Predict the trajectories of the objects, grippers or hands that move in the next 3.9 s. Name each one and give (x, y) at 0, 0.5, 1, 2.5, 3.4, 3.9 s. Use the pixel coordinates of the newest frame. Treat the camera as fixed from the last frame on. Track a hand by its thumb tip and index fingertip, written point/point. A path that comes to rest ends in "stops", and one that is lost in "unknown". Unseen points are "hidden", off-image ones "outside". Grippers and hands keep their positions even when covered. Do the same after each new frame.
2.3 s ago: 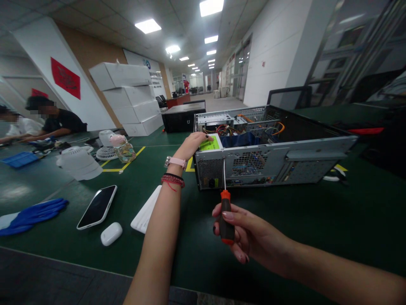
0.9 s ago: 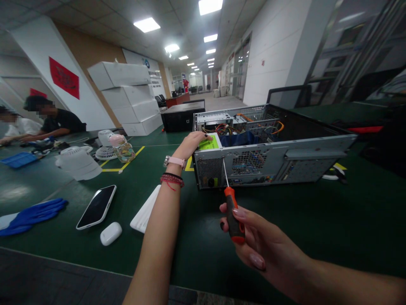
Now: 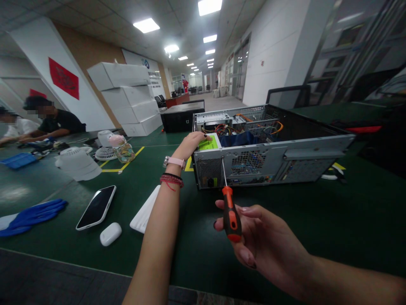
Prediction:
right hand: (237, 206)/(220, 205) (231, 208)/(219, 205) (230, 207)/(217, 209) (229, 209)/(215, 216) (217, 214)/(219, 223) (214, 214)/(221, 221)

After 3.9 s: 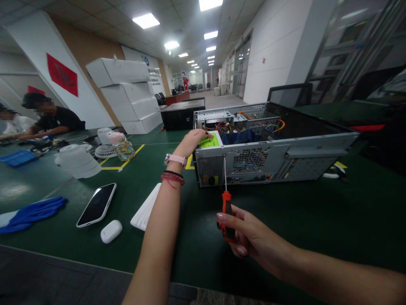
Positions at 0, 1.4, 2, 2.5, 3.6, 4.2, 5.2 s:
orange and black screwdriver: (227, 202) (226, 200) (228, 201) (230, 202) (242, 201) (240, 201) (235, 202)
left hand: (204, 132)/(213, 139) (204, 133)/(212, 140) (203, 133)/(211, 139) (195, 136)/(208, 140) (193, 143)/(204, 140) stops
right hand: (216, 212)/(222, 219) (225, 208)/(218, 207) (224, 215)/(218, 214) (228, 220)/(226, 215) (260, 216)/(235, 212) (250, 227)/(239, 220) (247, 222)/(232, 219)

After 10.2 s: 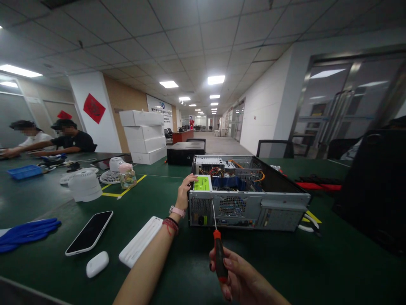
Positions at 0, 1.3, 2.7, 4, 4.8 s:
orange and black screwdriver: (218, 241) (214, 242) (213, 242) (196, 262) (198, 261)
right hand: (223, 259)/(212, 254) (216, 258)/(208, 254) (214, 260)/(206, 256) (196, 276)/(194, 275) (195, 274)/(197, 274)

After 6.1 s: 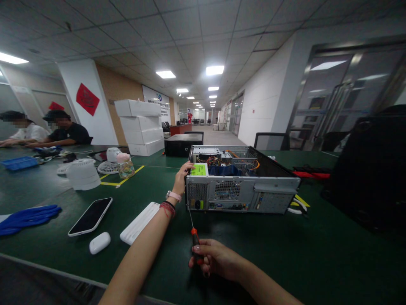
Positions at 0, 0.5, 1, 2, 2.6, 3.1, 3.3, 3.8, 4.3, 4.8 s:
right hand: (193, 248)/(196, 248) (197, 247)/(190, 249) (193, 252)/(187, 249) (196, 246)/(189, 248) (194, 247)/(191, 245) (194, 247)/(195, 245) (193, 247)/(195, 245) (192, 244)/(193, 250) (197, 246)/(190, 250) (194, 247)/(190, 252)

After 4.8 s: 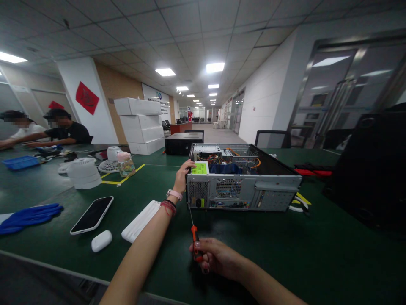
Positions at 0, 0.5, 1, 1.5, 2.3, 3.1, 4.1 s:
right hand: (195, 245)/(192, 250) (198, 246)/(188, 246) (194, 248)/(189, 246) (194, 246)/(193, 248) (195, 247)/(192, 247) (197, 259)/(187, 248) (192, 253)/(191, 248)

